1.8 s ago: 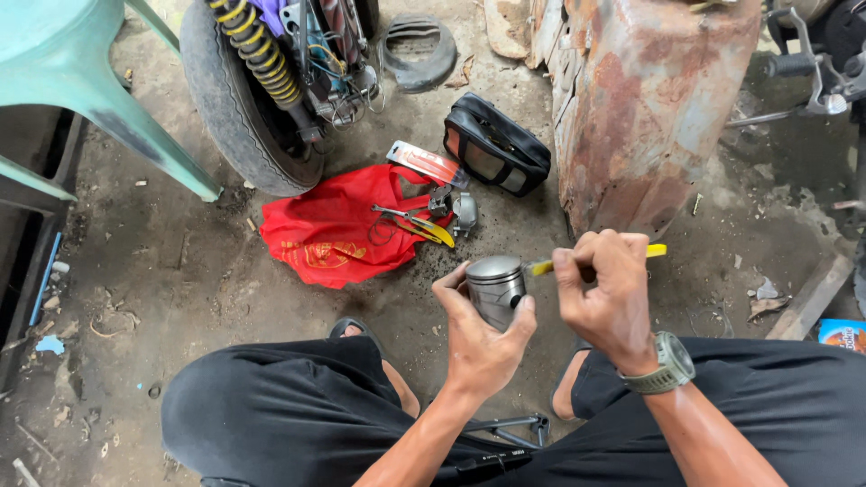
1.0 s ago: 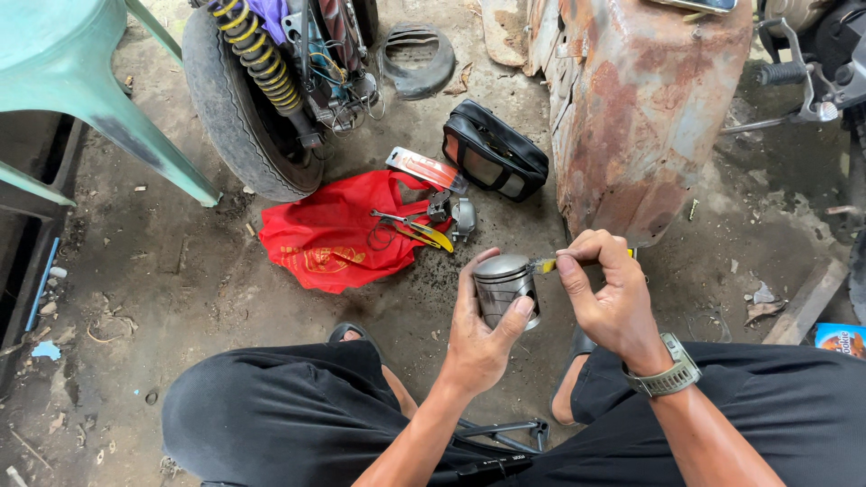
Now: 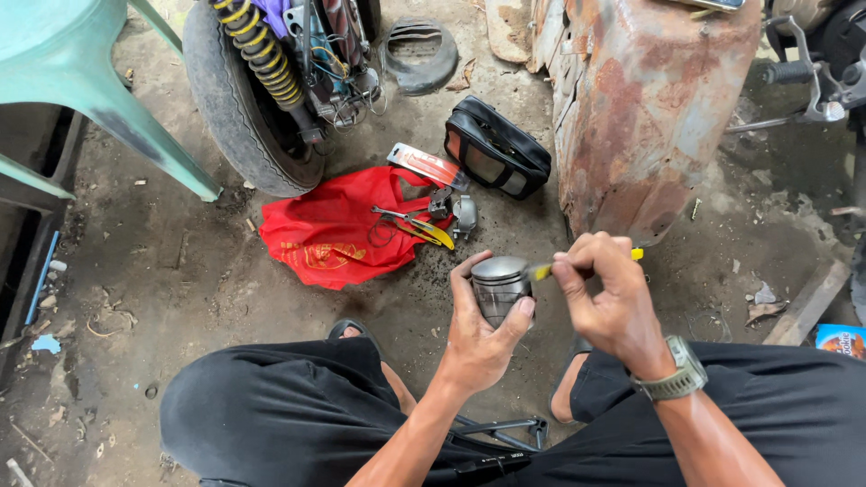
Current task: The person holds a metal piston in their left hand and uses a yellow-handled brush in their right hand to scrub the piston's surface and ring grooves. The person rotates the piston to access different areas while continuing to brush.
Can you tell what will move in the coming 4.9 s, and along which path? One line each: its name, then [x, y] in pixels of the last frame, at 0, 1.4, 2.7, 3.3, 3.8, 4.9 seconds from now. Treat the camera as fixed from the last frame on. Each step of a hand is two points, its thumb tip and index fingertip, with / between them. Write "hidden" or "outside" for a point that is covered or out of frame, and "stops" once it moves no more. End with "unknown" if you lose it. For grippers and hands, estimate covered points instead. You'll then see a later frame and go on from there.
yellow-handled brush: [583, 264] [590, 263] [583, 265] [573, 272] [583, 267] [560, 304]
left hand: [524, 302]/[489, 255] [523, 303]/[486, 252] [526, 304]/[483, 257] [524, 305]/[479, 257] [524, 302]/[475, 252] [512, 316]/[472, 242]
right hand: [555, 261]/[569, 279] [561, 257]/[576, 278] [551, 260]/[563, 277] [540, 271]/[552, 287] [551, 263]/[563, 279] [512, 306]/[526, 317]

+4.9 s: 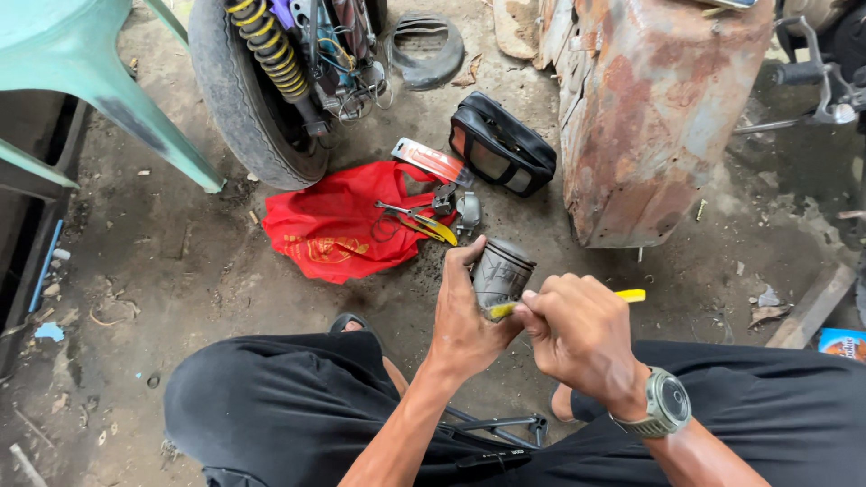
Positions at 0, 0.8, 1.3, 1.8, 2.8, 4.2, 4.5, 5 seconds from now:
yellow-handled brush: [566, 303] [594, 281] [566, 307] [584, 287] [587, 286] [580, 283] [571, 284] [584, 273]
left hand: [517, 315]/[478, 240] [517, 311]/[485, 246] [514, 313]/[483, 245] [515, 316]/[486, 248] [512, 316]/[484, 248] [479, 266]/[494, 248] [457, 264]/[494, 247] [464, 268]/[490, 252]
right hand: [518, 305]/[531, 316] [551, 274]/[563, 285] [518, 308]/[533, 318] [544, 280]/[556, 292] [543, 278]/[556, 290] [536, 281]/[552, 293] [529, 284]/[543, 303] [546, 268]/[559, 285]

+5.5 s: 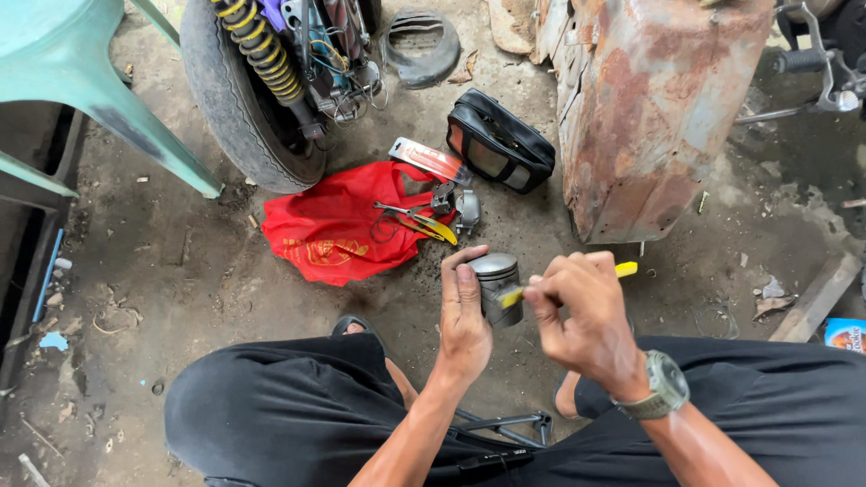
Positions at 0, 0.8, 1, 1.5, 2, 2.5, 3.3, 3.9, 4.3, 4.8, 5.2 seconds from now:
yellow-handled brush: [566, 284] [589, 268] [584, 262] [577, 259] [576, 277] [587, 266] [581, 273] [579, 278] [583, 270] [587, 274] [581, 281]
left hand: [463, 272]/[486, 252] [479, 289]/[485, 244] [519, 300]/[487, 230] [527, 301]/[461, 230] [528, 301]/[470, 230] [539, 315]/[480, 227] [547, 314]/[478, 240] [546, 312]/[478, 238] [546, 311]/[481, 235] stops
right hand: [522, 285]/[536, 300] [561, 261]/[571, 281] [570, 252]/[576, 272] [568, 255]/[567, 272] [558, 267]/[559, 281] [568, 258]/[576, 274] [558, 269]/[565, 283] [551, 276]/[559, 290] [558, 265]/[564, 279] [555, 271]/[565, 285] [546, 281]/[555, 295]

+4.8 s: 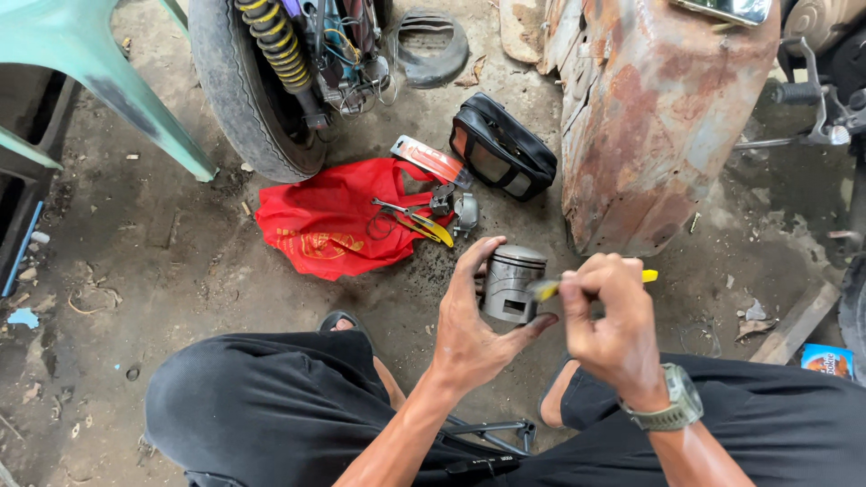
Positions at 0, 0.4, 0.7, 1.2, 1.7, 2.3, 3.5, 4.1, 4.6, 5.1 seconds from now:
yellow-handled brush: [595, 284] [590, 291] [587, 295] [614, 278] [595, 296] [600, 293] [613, 282] [610, 280] [599, 295] [614, 278]
right hand: [564, 279]/[572, 294] [555, 288]/[562, 303] [555, 296]/[563, 307] [580, 268]/[589, 286] [555, 291]/[563, 306] [554, 286]/[563, 302] [578, 276]/[589, 296] [578, 274]/[589, 293] [562, 294]/[568, 305] [583, 270]/[596, 291]

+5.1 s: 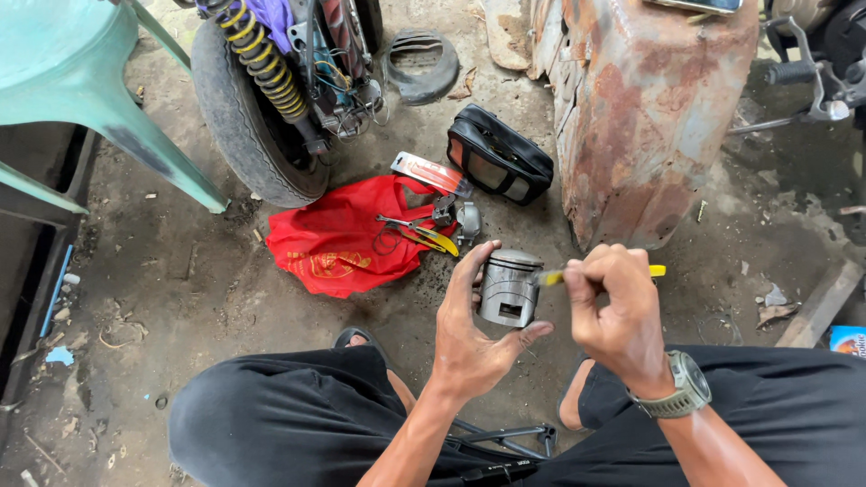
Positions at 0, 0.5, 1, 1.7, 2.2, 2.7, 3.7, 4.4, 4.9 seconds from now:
metal piston: [511, 288] [512, 288] [514, 289] [510, 291] [504, 306] [483, 302] stops
yellow-handled brush: [601, 275] [594, 288] [607, 275] [605, 280] [570, 303] [577, 293] [574, 296] [566, 305] [562, 309]
left hand: [549, 328]/[491, 248] [554, 328]/[492, 246] [554, 329]/[492, 243] [542, 335]/[495, 240] [465, 277]/[508, 267] [457, 283]/[486, 261] [452, 285]/[479, 261] stops
right hand: [570, 269]/[585, 288] [554, 284]/[565, 304] [567, 267]/[580, 284] [573, 268]/[583, 286] [528, 302]/[540, 319] [535, 292]/[549, 309] [525, 299]/[534, 311] [523, 303]/[530, 319] [521, 306]/[535, 329]

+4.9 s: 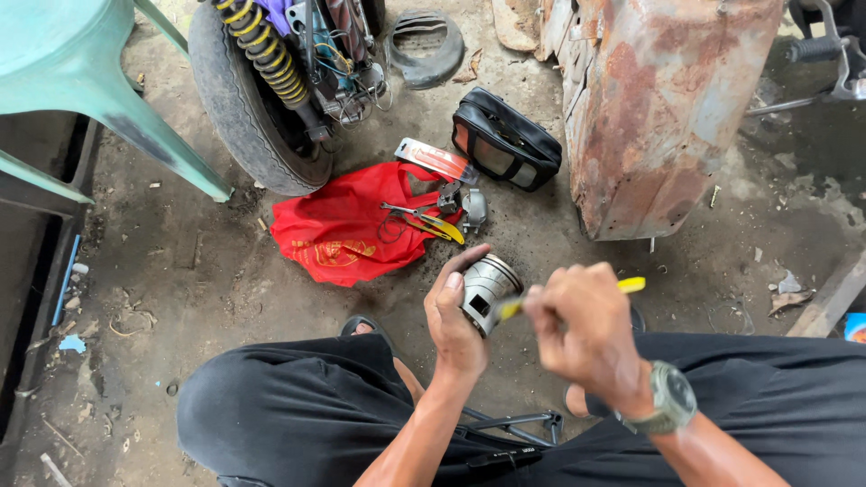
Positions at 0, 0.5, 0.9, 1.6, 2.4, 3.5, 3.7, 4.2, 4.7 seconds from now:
yellow-handled brush: [571, 298] [583, 290] [565, 305] [559, 311] [584, 289] [580, 297] [568, 309] [576, 305] [566, 314]
left hand: [458, 280]/[485, 251] [467, 286]/[492, 255] [471, 286]/[491, 253] [457, 278]/[490, 250] [449, 275]/[482, 248] [436, 278]/[473, 259] [433, 278]/[470, 263] [434, 280]/[471, 267] [439, 280]/[475, 273]
right hand: [529, 295]/[543, 319] [543, 288]/[550, 301] [523, 309]/[534, 318] [513, 316]/[521, 322] [542, 281]/[555, 296] [536, 291]/[551, 308] [526, 305]/[545, 329] [532, 299]/[551, 323] [523, 311]/[549, 343]

